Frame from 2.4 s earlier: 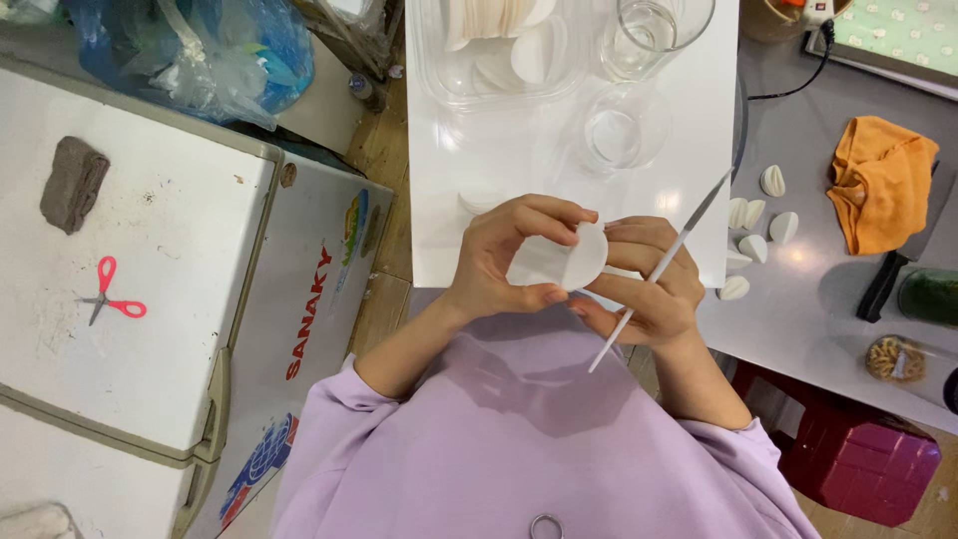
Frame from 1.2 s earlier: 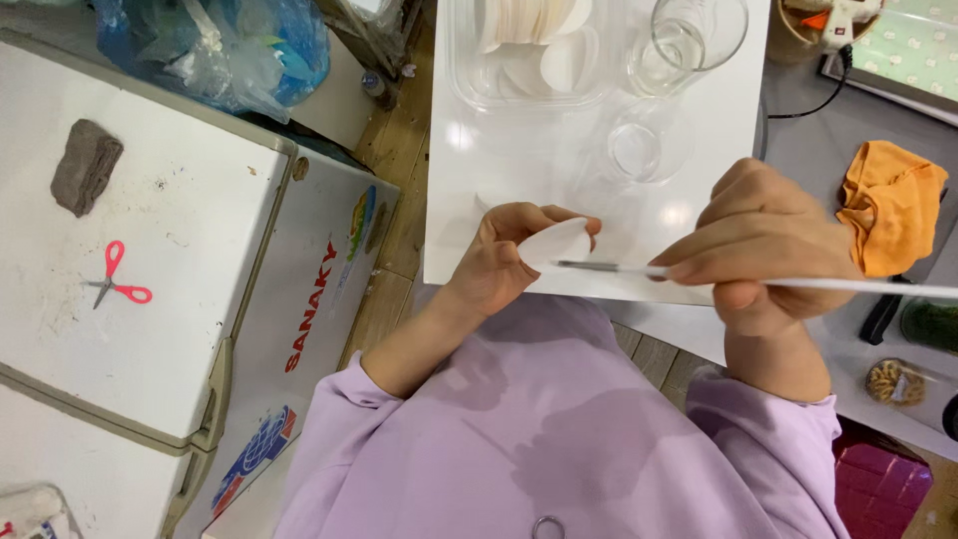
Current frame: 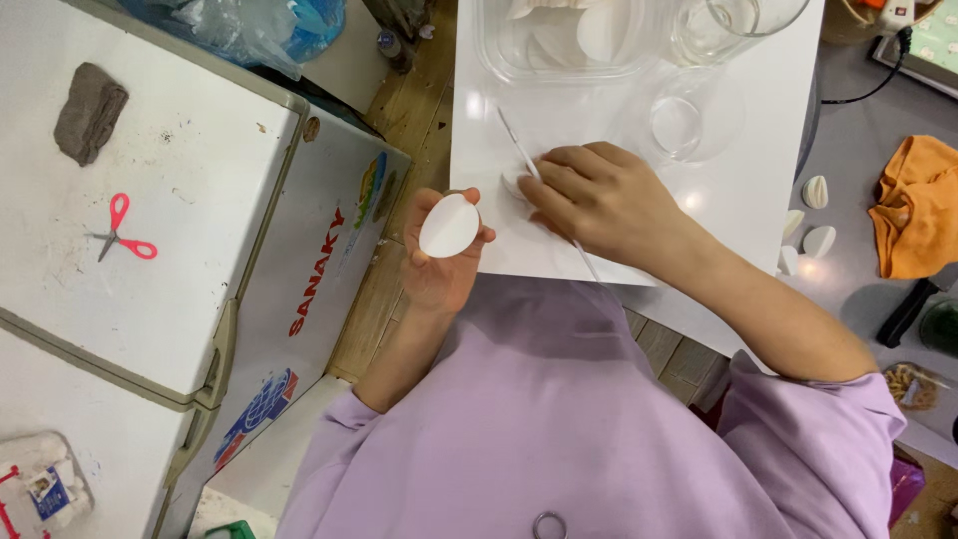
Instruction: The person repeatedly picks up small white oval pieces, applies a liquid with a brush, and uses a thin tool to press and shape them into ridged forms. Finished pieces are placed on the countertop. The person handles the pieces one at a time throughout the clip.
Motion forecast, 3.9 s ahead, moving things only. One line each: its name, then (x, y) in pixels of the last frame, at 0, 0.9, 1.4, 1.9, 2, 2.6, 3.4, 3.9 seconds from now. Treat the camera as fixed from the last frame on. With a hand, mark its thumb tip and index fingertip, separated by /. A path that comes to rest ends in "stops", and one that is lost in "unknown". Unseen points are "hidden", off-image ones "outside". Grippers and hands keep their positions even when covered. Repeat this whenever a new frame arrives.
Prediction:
thin white paintbrush: (548, 193) (627, 229) (625, 263) (618, 259) (621, 254) (623, 229) (647, 229) (919, 133)
white ridged layered oval piece: (449, 226) (516, 251) (560, 254) (565, 256) (567, 250) (549, 228) (581, 220) (578, 202)
white folded oval piece: (516, 187) (562, 210) hidden hidden hidden hidden hidden hidden
left hand: (422, 254)/(443, 199) (483, 267)/(518, 215) (533, 267)/(554, 231) (546, 282)/(559, 241) (548, 274)/(561, 234) (570, 232)/(564, 216) (572, 223)/(567, 212) (560, 205)/(564, 186)
right hand: (538, 207)/(532, 177) (576, 233)/(576, 208) (590, 261)/(586, 258) (588, 263)/(588, 260) (587, 252)/(591, 253) (587, 229)/(580, 216) (598, 226)/(600, 206) (797, 107)/(792, 81)

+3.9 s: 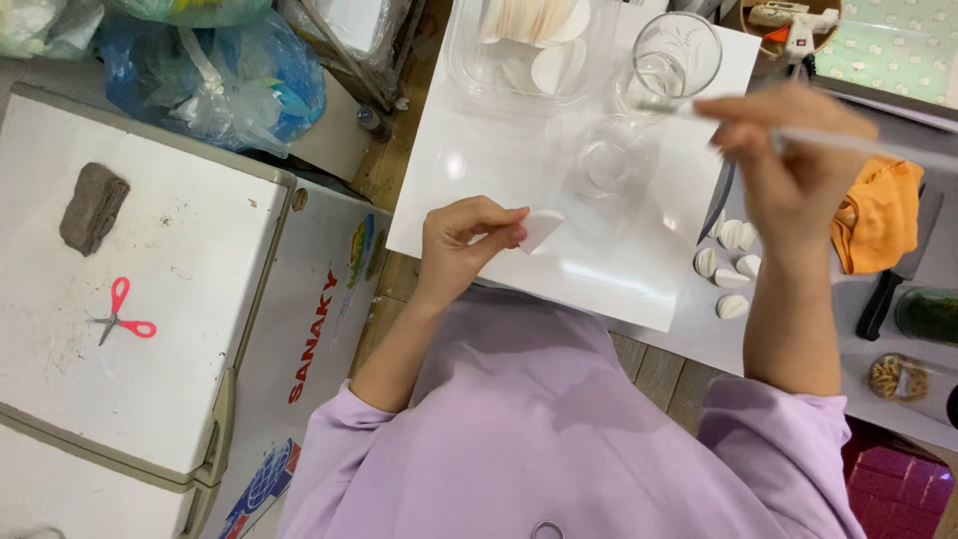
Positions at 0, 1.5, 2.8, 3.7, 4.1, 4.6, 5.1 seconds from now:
thin white paintbrush: (808, 136) (689, 322) (649, 261) (663, 250) (657, 250) (650, 224) (652, 221)
white ridged layered oval piece: (540, 228) (545, 243) (610, 302) (626, 244) (615, 241) (586, 197) (589, 191)
thin white oval piece: hidden hidden hidden hidden (539, 72) (570, 191) hidden
left hand: (525, 232)/(526, 215) (529, 236)/(539, 220) (596, 288)/(601, 266) (517, 87)/(533, 68) (516, 62)/(503, 57) (553, 199)/(533, 216) (561, 206)/(546, 219)
right hand: (707, 126)/(699, 105) (639, 320)/(626, 287) (604, 289)/(607, 274) (640, 244)/(638, 240) (630, 239)/(633, 235) (601, 205)/(612, 201) (603, 196)/(614, 191)

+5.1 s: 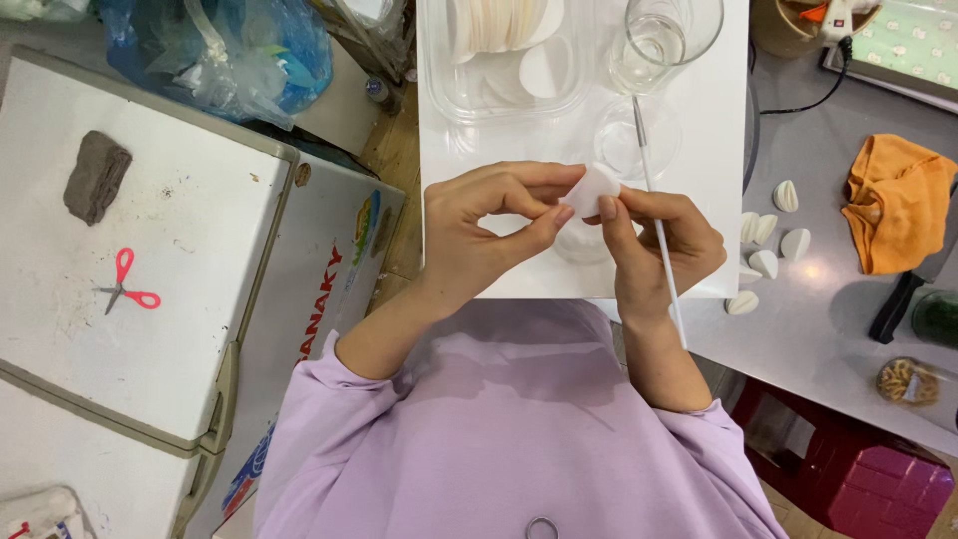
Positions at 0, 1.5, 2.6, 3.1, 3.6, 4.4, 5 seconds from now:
thin white paintbrush: (659, 225) (609, 193) (640, 222) (629, 234) (628, 238) (636, 236) (633, 247)
white ridged layered oval piece: (593, 192) (550, 201) (579, 219) (578, 244) (583, 250) (581, 236) (588, 243)
left hand: (563, 208)/(546, 222) (554, 184)/(543, 170) (576, 242)/(575, 177) (584, 289)/(586, 204) (560, 296)/(578, 220) (574, 281)/(578, 211) (583, 268)/(594, 218)
right hand: (608, 197)/(620, 192) (541, 206)/(572, 190) (593, 213)/(611, 216) (600, 271)/(615, 249) (608, 276)/(617, 253) (598, 256)/(618, 247) (582, 267)/(611, 252)

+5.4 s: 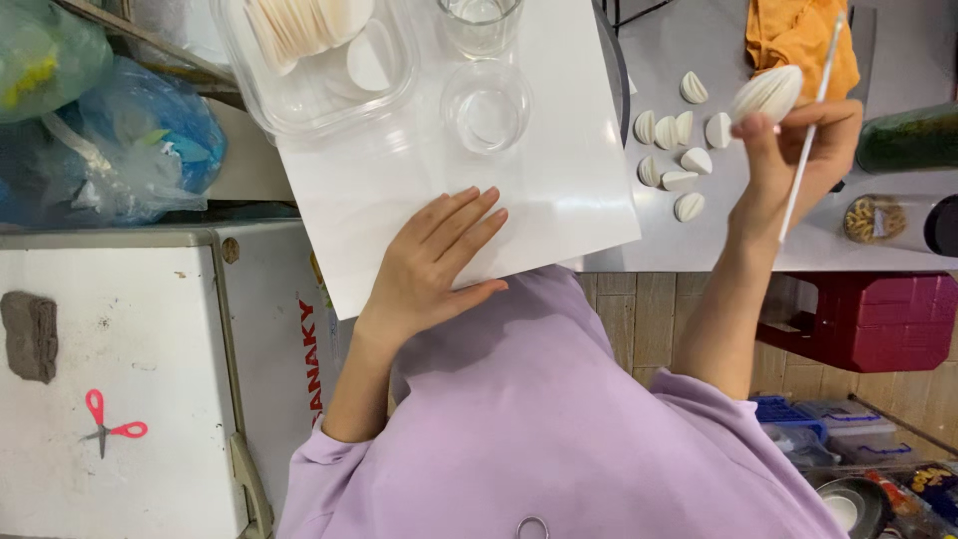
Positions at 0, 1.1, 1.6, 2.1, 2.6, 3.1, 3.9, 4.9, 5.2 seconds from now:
thin white paintbrush: (811, 129) (606, 153) (612, 158) (609, 173) (566, 205) (532, 218) (577, 208) (613, 186) (627, 177)
white ridged layered oval piece: (765, 96) (702, 200) (702, 200) (702, 200) (702, 200) (702, 200) (702, 200) hidden hidden
white folded oval piece: hidden hidden hidden hidden (498, 231) (519, 267) (484, 230) (446, 232) (461, 242)
glossy white square board: (442, 120) (462, 125) (456, 127) (456, 128) (433, 131) stops
left hand: (507, 283)/(503, 211) (381, 136)/(370, 110) (367, 56)/(355, 41) (349, 49)/(333, 61) (461, 223)/(461, 204) (486, 272)/(487, 250) (489, 269)/(451, 227) (427, 261)/(430, 240) (431, 271)/(439, 248)
right hand: (747, 127)/(783, 129) (576, 158)/(580, 125) (573, 160)/(572, 127) (566, 176)/(570, 145) (533, 251)/(529, 210) (574, 222)/(537, 232) (515, 254)/(529, 231) unknown

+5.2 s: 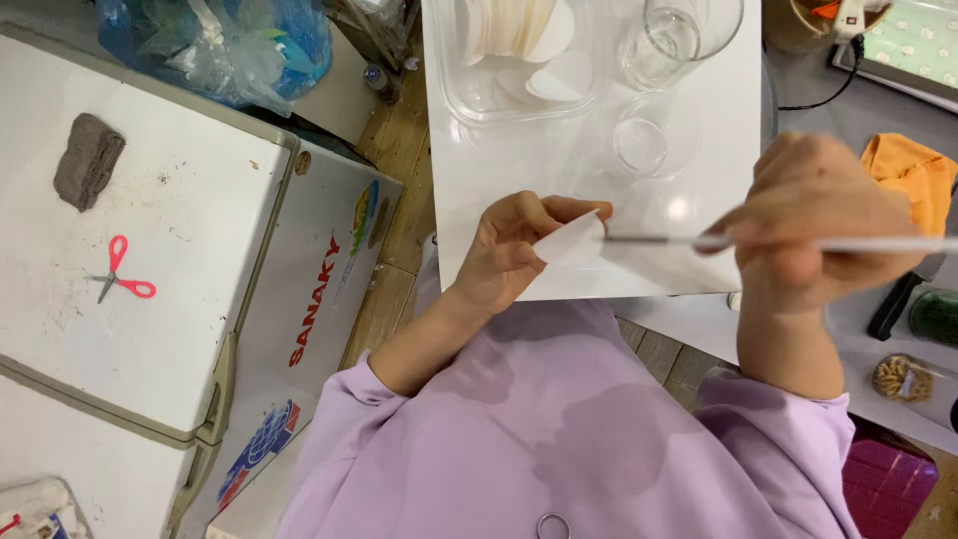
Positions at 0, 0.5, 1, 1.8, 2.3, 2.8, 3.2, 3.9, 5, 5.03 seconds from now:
thin white paintbrush: (793, 243) (743, 296) (787, 268) (801, 220) (776, 247) (758, 273) (816, 215) (860, 75) (774, 242) (756, 235)
white folded oval piece: (572, 241) (586, 279) (582, 250) (561, 182) (577, 216) (573, 221) (580, 210) (549, 222) (607, 235) (613, 237)
left hand: (535, 256)/(545, 239) (542, 282)/(561, 266) (557, 270)/(563, 234) (535, 210)/(569, 140) (543, 226)/(591, 168) (542, 213)/(593, 163) (544, 217)/(592, 164) (544, 229)/(590, 161) (573, 252)/(628, 192) (577, 253)/(631, 198)
right hand: (776, 242)/(734, 212) (703, 329)/(677, 278) (709, 238)/(715, 214) (788, 218)/(750, 167) (687, 234)/(661, 201) (666, 266)/(642, 231) (755, 202)/(722, 182) (824, 78)/(807, 82) (741, 247)/(699, 220) (731, 246)/(694, 218)

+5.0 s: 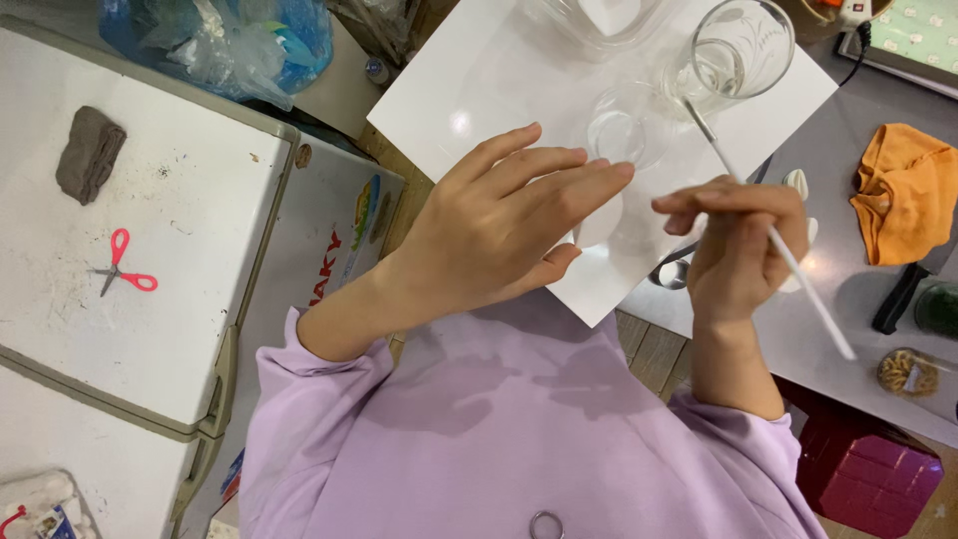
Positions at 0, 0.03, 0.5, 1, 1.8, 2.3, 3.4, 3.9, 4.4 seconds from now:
thin white paintbrush: (768, 228) (750, 220) (673, 259) (666, 245) (674, 242) (677, 240) (727, 246) (710, 213) (711, 208)
white folded oval piece: (599, 222) (604, 223) (611, 258) (603, 241) (610, 239) (615, 236) (651, 243) (621, 194) (627, 190)
thin white oval piece: hidden hidden hidden hidden hidden hidden (587, 86) (606, 192) (612, 191)
left hand: (566, 240)/(618, 177) (570, 241)/(621, 183) (587, 242)/(615, 179) unknown
right hand: (734, 232)/(693, 207) (725, 232)/(688, 205) (621, 264)/(630, 259) (614, 247)/(620, 241) (620, 242)/(628, 236) (622, 241)/(632, 234) (656, 246)/(683, 244) (628, 202)/(675, 218) (634, 195)/(674, 212)

